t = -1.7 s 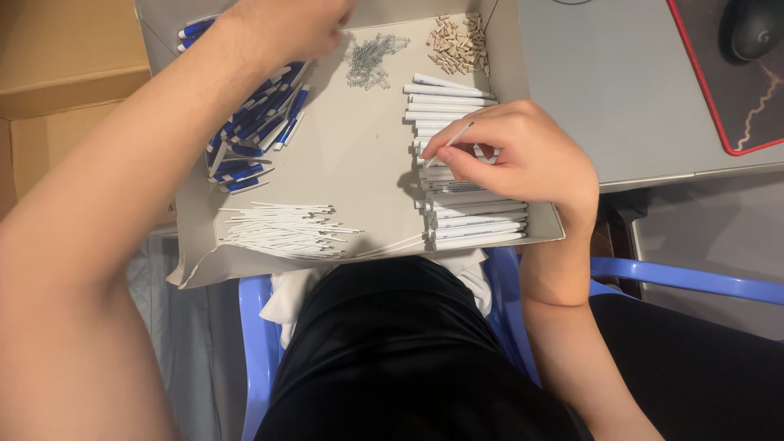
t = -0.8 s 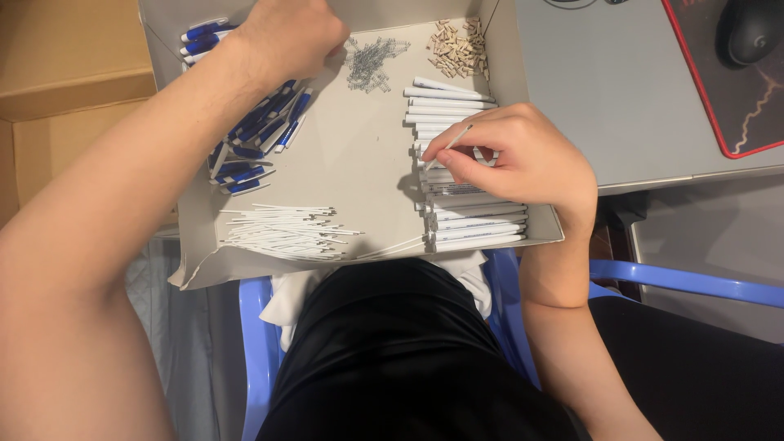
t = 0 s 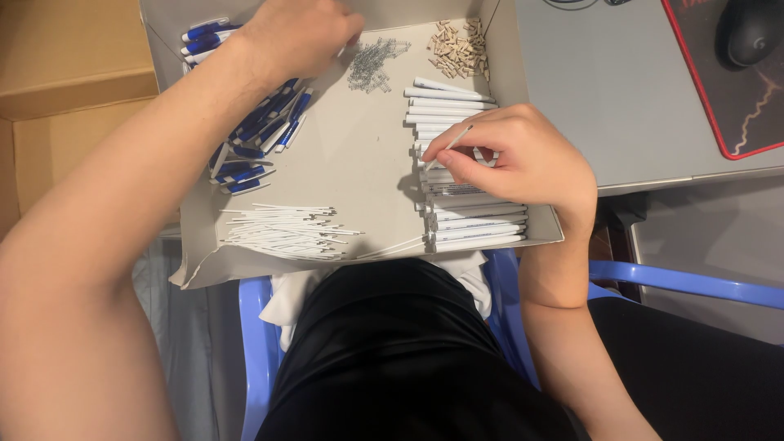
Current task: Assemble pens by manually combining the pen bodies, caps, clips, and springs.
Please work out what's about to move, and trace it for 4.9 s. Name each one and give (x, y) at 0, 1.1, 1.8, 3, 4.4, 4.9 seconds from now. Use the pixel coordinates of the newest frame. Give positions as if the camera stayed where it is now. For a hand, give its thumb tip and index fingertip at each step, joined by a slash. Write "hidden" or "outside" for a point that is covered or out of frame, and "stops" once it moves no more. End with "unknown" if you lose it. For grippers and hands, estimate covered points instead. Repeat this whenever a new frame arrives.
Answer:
thin white ink refill: (447, 147) (442, 136) (441, 133) (445, 139) (380, 138) (366, 139)
small metal spring: (341, 51) (435, 88) (439, 93) (443, 112) (384, 117) (370, 128)
left hand: (317, 42)/(344, 41) (431, 66)/(423, 43) (441, 89)/(431, 67) (440, 108)/(441, 92) (389, 133)/(384, 131) (371, 140)/(367, 141)
right hand: (442, 152)/(428, 163) (439, 153)/(464, 176) (439, 153)/(463, 175) (438, 153)/(464, 178) (441, 139)/(451, 156) (431, 66)/(436, 74)

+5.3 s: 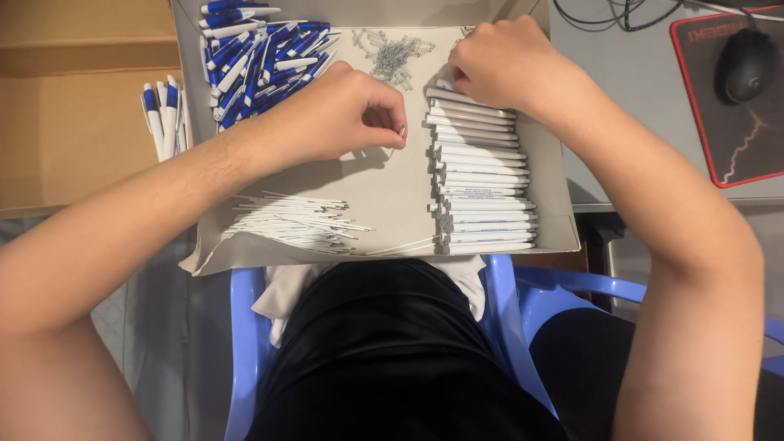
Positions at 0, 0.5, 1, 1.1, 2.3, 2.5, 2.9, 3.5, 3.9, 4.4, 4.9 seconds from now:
thin white ink refill: (398, 138) (394, 141) (393, 140) (395, 141) (384, 126) (350, 102) (355, 60) (374, 98) hidden hidden hidden
white pen barrel: hidden hidden (437, 108) (433, 116) (432, 116) (427, 105) (387, 96) (379, 132) (378, 156) (390, 172) (390, 173)
left hand: (402, 146)/(393, 147) (401, 150)/(389, 152) (398, 147)/(388, 153) (400, 149)/(388, 154) (377, 128)/(383, 129) (364, 103)/(379, 90) (362, 80)/(375, 57) (362, 102)/(380, 97) (332, 45)/(344, 41) (351, 55)/(360, 50) (343, 51)/(350, 49)
right hand: (465, 77)/(471, 89) (461, 65)/(470, 66) (444, 105)/(450, 103) (441, 113)/(460, 111) (428, 120)/(453, 111) (429, 110)/(437, 99) (387, 112)/(397, 101) (375, 131)/(392, 133) (380, 162)/(382, 157) (389, 184)/(384, 181) (391, 185)/(384, 184)

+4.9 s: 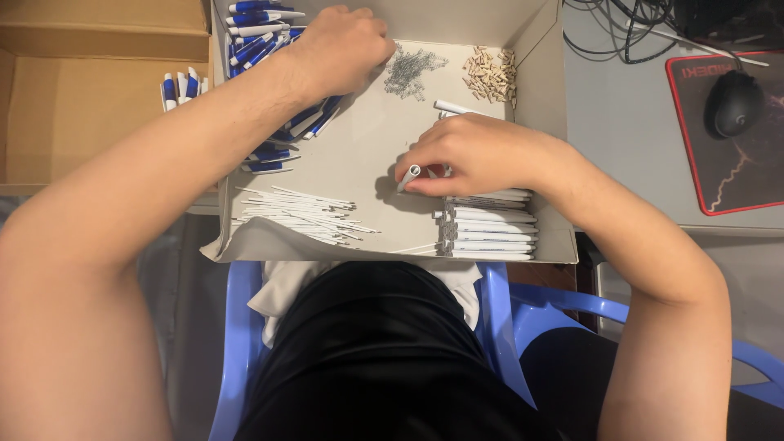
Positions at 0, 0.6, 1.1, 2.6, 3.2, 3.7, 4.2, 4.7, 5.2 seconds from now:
left hand: (364, 62)/(371, 61) (380, 54)/(391, 46) (415, 198)/(421, 178) (353, 170)/(422, 169) (366, 150)/(382, 174) (409, 169)/(420, 158) (405, 170)/(402, 145) (400, 168)/(402, 147) (388, 163)/(384, 140)
right hand: (408, 190)/(400, 189) (410, 192)/(398, 187) (415, 192)/(447, 185) (486, 87)/(485, 93) (489, 88)/(489, 101) (449, 110)/(451, 108) (421, 157)/(414, 156) (420, 162)/(413, 161) (420, 169)/(413, 163)

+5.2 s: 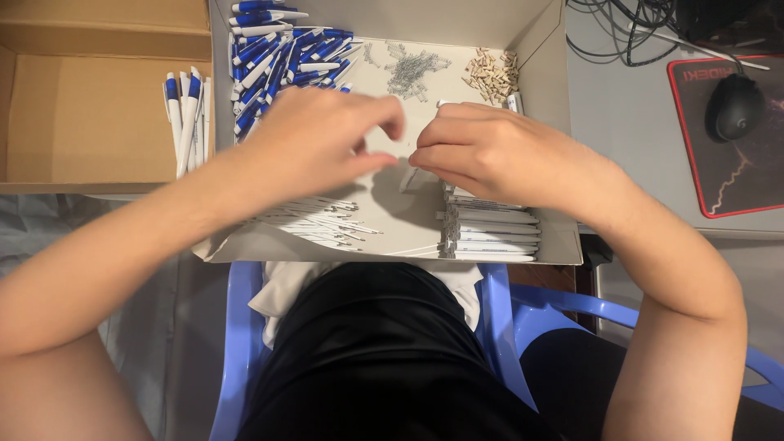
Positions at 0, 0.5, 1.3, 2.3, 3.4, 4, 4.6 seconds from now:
white pen barrel: (409, 176) (404, 178) (406, 181) (409, 179) (445, 171) (419, 195) (455, 209)
blue pen cap with white clip: hidden hidden (360, 151) (391, 170) (389, 172) (383, 196) (403, 217)
left hand: (391, 161)/(388, 138) (246, 136)/(253, 146) (350, 154)/(345, 143) (364, 156)/(373, 159) (391, 186)/(384, 171) (399, 210)/(390, 205) (406, 236)/(402, 218)
right hand: (425, 167)/(418, 161) (418, 181)/(406, 169) (414, 188)/(394, 177) (412, 189)/(417, 185) (421, 180)/(418, 173) (414, 203)/(421, 180) (427, 219)/(430, 197)

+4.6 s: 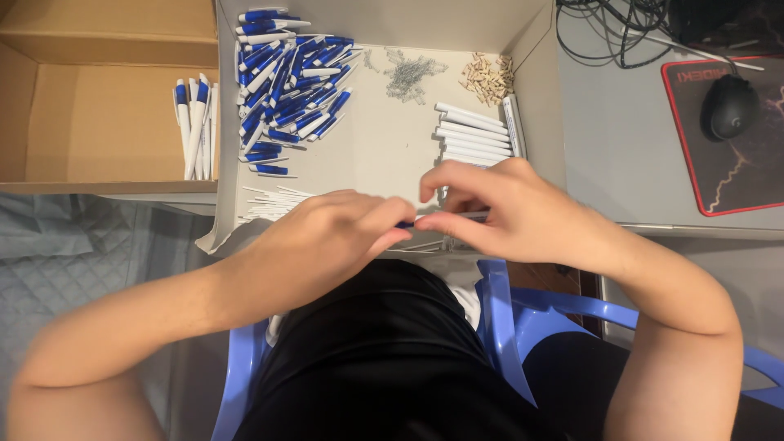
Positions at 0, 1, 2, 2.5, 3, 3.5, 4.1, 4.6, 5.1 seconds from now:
white pen barrel: (453, 217) (434, 177) stops
blue pen cap with white clip: (403, 224) hidden (372, 181) stops
left hand: (406, 243)/(402, 226) (376, 172)/(387, 181) (393, 200)/(402, 174) (393, 192)/(401, 181) (395, 197)/(399, 176) (393, 197)/(395, 176) (394, 192)/(397, 182) (395, 200)/(398, 178) (393, 193)/(398, 183)
right hand: (427, 226)/(430, 205) (479, 178)/(467, 172) (486, 175)/(472, 178) (484, 177)/(471, 170) (484, 178)/(473, 177) (488, 173)/(475, 183) (483, 185)/(474, 175) stops

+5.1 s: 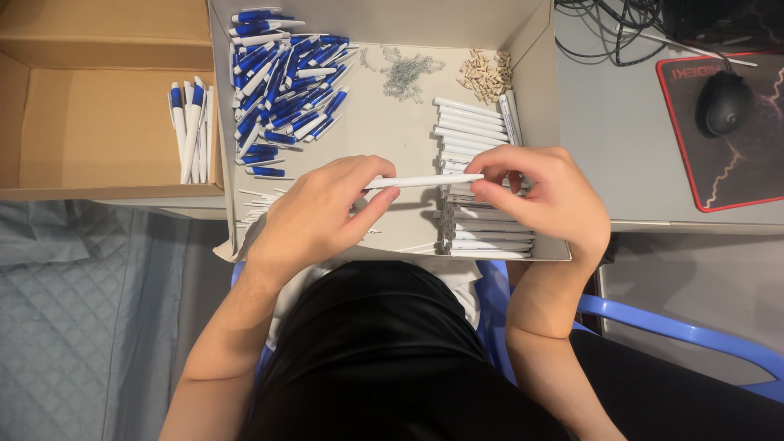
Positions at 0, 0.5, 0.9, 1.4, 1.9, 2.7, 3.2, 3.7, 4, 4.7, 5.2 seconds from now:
white pen barrel: (429, 180) (428, 181) (427, 183) (429, 183) (428, 185) (431, 190) (431, 190) (432, 192) (430, 194) (418, 205) (156, 98)
blue pen cap with white clip: (370, 185) (370, 185) (367, 186) (371, 187) (369, 189) (381, 189) (374, 196) (390, 191) (384, 194) (357, 207) (76, 33)
left hand: (387, 194)/(392, 184) (390, 195)/(395, 183) (388, 199)/(391, 178) (391, 190)/(394, 186) (392, 204)/(393, 182) (390, 190)/(393, 197) (392, 202)/(398, 192) (395, 196)/(404, 197) (394, 198)/(406, 197) (395, 215)/(399, 193) (55, 6)/(71, 18)
right hand: (479, 182)/(467, 177) (478, 184)/(469, 181) (480, 181)/(468, 186) (477, 186)/(467, 179) (479, 184)/(466, 187) (477, 187)/(465, 188) (477, 183)/(467, 200) (475, 193)/(463, 191) (473, 190)/(457, 198) (470, 197)/(472, 217) (469, 201)/(462, 206)

